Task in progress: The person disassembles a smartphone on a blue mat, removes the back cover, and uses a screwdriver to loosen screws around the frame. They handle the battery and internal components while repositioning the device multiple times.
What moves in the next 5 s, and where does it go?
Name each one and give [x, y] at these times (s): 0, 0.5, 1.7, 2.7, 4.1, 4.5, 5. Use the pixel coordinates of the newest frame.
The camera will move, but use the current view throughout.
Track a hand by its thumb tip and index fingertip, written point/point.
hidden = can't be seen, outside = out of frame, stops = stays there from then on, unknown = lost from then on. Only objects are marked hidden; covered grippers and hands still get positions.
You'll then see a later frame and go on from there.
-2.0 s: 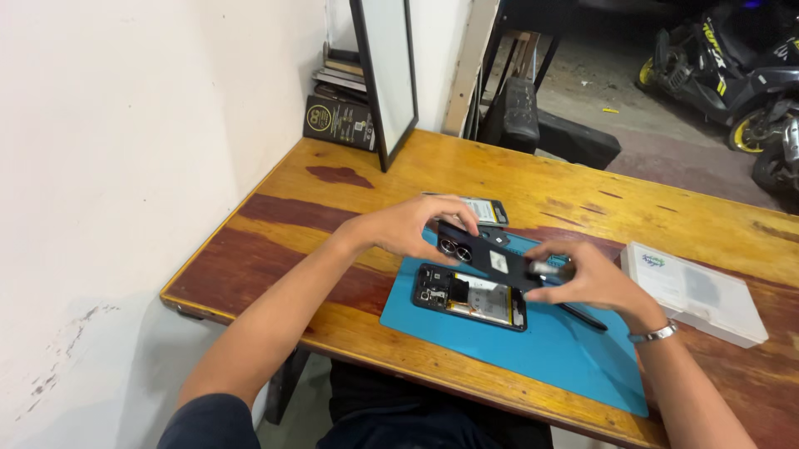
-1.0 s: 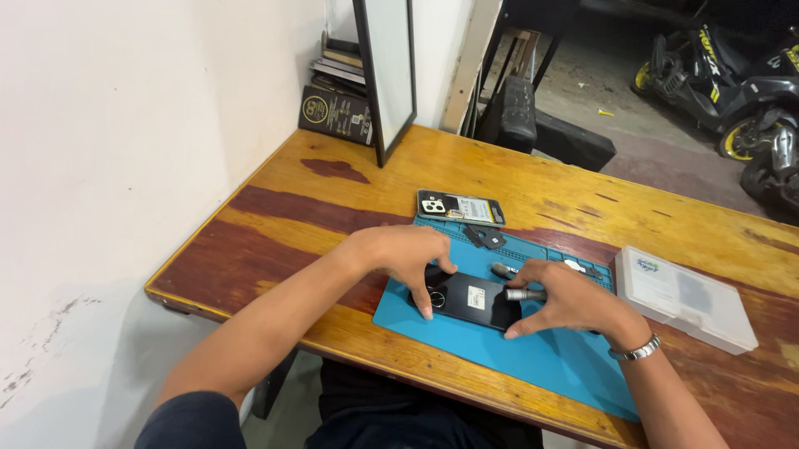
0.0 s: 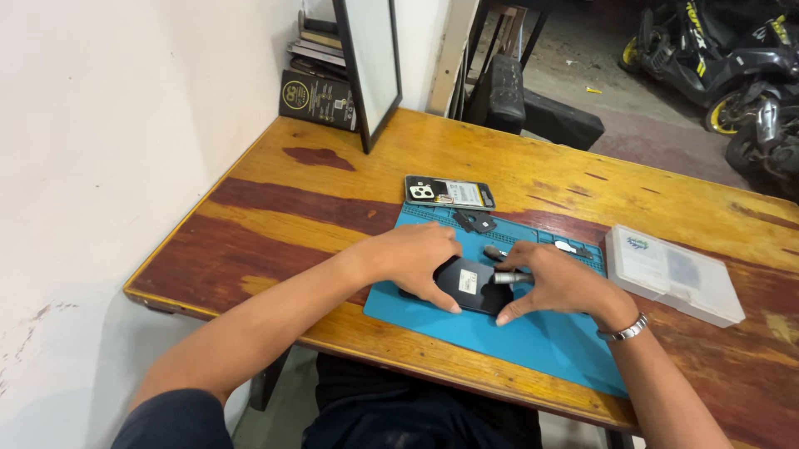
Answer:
black phone back cover with white sticker: [464, 283] [466, 287] [473, 242] [452, 208] [447, 215] [454, 220] [470, 221]
silver precision screwdriver: [511, 277] [507, 279] [523, 244] [491, 253] [499, 250] [487, 258] [508, 255]
left hand: [451, 316]/[448, 263] [452, 323]/[445, 262] [471, 248]/[467, 233] [456, 192]/[469, 203] [449, 231]/[465, 181] [472, 223]/[477, 191] [447, 187]/[470, 190]
right hand: [501, 329]/[498, 269] [501, 328]/[506, 272] [502, 250]/[523, 199] [478, 262]/[474, 279] [464, 282]/[489, 231] [455, 289]/[480, 228] [486, 282]/[501, 208]

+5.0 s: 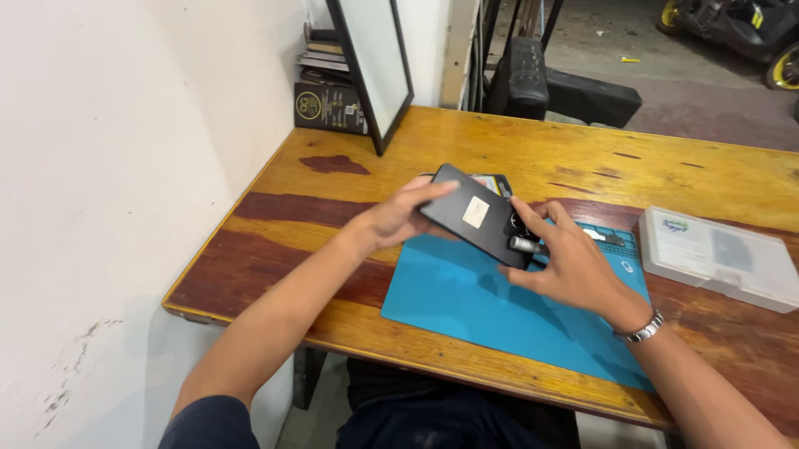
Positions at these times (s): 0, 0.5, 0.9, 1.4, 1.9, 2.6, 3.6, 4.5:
black phone back cover with white sticker: [479, 216] [476, 235] [487, 243] [495, 252] [437, 181] [375, 179] [356, 191] [356, 191]
opened phone with mint frame: [489, 183] [489, 183] [489, 183] [489, 183] [489, 183] [489, 183] [468, 190] [473, 279]
silver precision screwdriver: [527, 246] [522, 256] [532, 248] [532, 251] [533, 241] [525, 248] [544, 249] [504, 279]
mint camera lens cover: [434, 190] [434, 190] [434, 190] [434, 190] [434, 190] [434, 190] [435, 188] [431, 270]
left hand: [454, 184]/[480, 183] [452, 209]/[451, 210] [480, 284]/[474, 219] [461, 270]/[496, 227] [428, 208]/[421, 163] [388, 191]/[363, 171] [441, 204]/[437, 167] [428, 302]/[452, 251]
right hand: [506, 276]/[515, 198] [499, 288]/[510, 214] [505, 276]/[517, 220] [500, 279]/[506, 223] [502, 259]/[514, 209] [498, 266]/[507, 225] [514, 261]/[527, 219] [488, 327]/[500, 270]

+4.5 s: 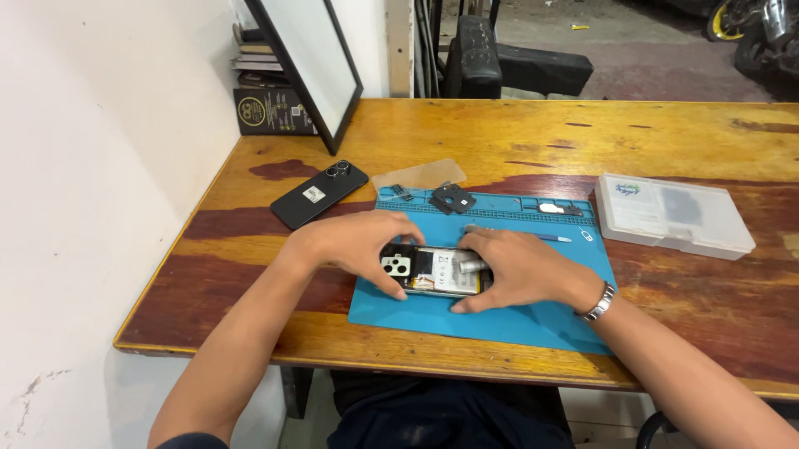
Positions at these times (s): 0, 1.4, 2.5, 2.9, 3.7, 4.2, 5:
silver precision screwdriver: [472, 264] [495, 198] [491, 219] [485, 219] [491, 211] [492, 211] [491, 225]
mint camera lens cover: [396, 266] [395, 275] [405, 231] [408, 228] [417, 227] [412, 226] [394, 234]
left hand: [398, 298]/[418, 244] [389, 284]/[391, 263] [415, 237]/[417, 219] [424, 239]/[424, 223] [431, 242]/[432, 226] [428, 243]/[429, 227] [422, 250]/[425, 234]
right hand: [460, 315]/[468, 256] [490, 200]/[501, 168] [479, 214]/[501, 192] [476, 241]/[490, 203] [477, 218]/[494, 192] [475, 228]/[498, 186] [474, 226]/[487, 207]

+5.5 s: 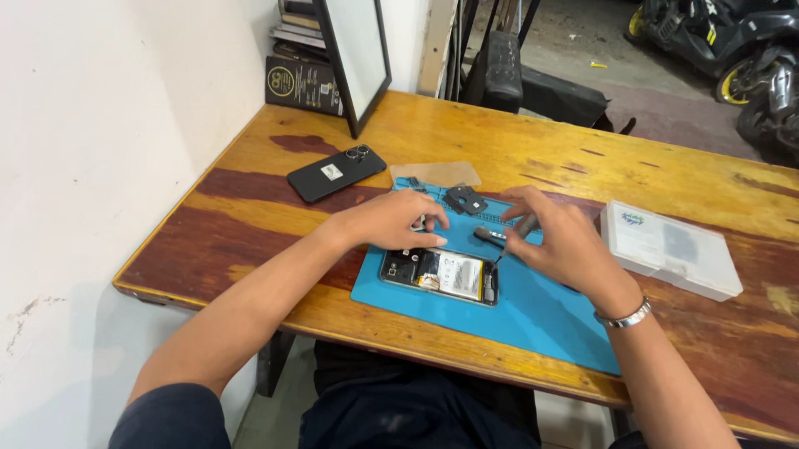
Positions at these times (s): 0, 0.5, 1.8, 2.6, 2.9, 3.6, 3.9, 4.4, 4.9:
opened phone with mint frame: [439, 274] [439, 274] [439, 274] [439, 274] [439, 274] [443, 277] [449, 264] [466, 236] [451, 218]
silver precision screwdriver: [519, 231] [528, 227] [520, 237] [517, 237] [508, 229] [526, 233] [538, 239] [535, 252] [487, 253]
left hand: [441, 244]/[442, 229] [441, 244]/[442, 229] [442, 248]/[442, 233] [443, 248]/[441, 233] [442, 248]/[440, 233] [401, 304]/[412, 244] [413, 275]/[424, 231] [506, 262]/[493, 197] [441, 193]/[479, 193]
right hand: [505, 235]/[505, 197] [503, 244]/[515, 212] [507, 236]/[507, 222] [503, 247]/[500, 223] [482, 233]/[499, 218] [506, 241]/[513, 228] [524, 252]/[516, 236] [527, 264]/[525, 259] [482, 244]/[484, 263]

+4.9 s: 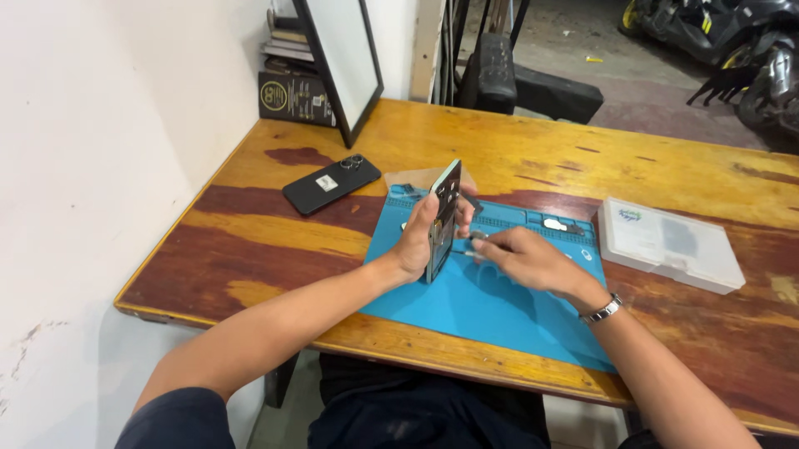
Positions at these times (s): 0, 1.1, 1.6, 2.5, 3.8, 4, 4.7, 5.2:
opened phone with mint frame: [443, 222] [418, 203] stops
left hand: [429, 199]/[469, 195] [377, 166]/[452, 184] [380, 171]/[456, 190] [379, 165]/[454, 184] [383, 168]/[454, 186] stops
right hand: [475, 246]/[479, 265] [464, 248]/[471, 215] [462, 250]/[475, 234] [462, 278]/[462, 218] [462, 279]/[448, 233] [460, 258]/[452, 231] [459, 268]/[446, 227] [461, 257]/[441, 219]

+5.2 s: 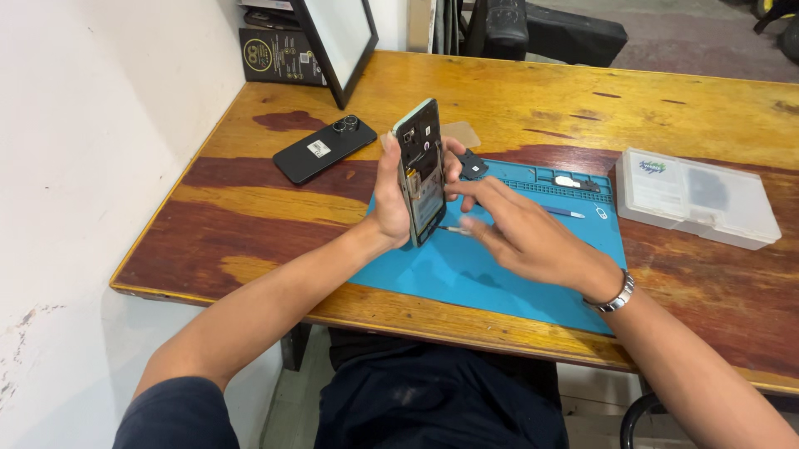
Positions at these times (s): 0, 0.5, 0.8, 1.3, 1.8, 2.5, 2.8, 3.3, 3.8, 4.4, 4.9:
opened phone with mint frame: [421, 172] [419, 172] [414, 165] [409, 166] [407, 165] [409, 167] [411, 166] [410, 165] [412, 166] [411, 165] [404, 161]
silver precision screwdriver: [472, 232] [477, 233] [482, 228] [470, 243] [469, 244] [469, 245] [468, 244] [465, 242] stops
left hand: [379, 136]/[457, 155] [376, 137]/[457, 155] [367, 128]/[451, 145] [360, 129]/[443, 142] [354, 129]/[440, 143] [361, 131]/[444, 144] [359, 129]/[446, 141] [359, 127]/[447, 139] [367, 129]/[447, 146] [363, 129]/[443, 144] [355, 127]/[436, 137]
right hand: [464, 229]/[441, 188] [464, 258]/[446, 187] [460, 234]/[449, 179] [456, 250]/[437, 184] [455, 253]/[438, 183] [455, 240]/[439, 184] [454, 237]/[441, 181] [456, 235]/[441, 181] [444, 254]/[437, 188] [452, 262]/[439, 194] [442, 242]/[446, 181]

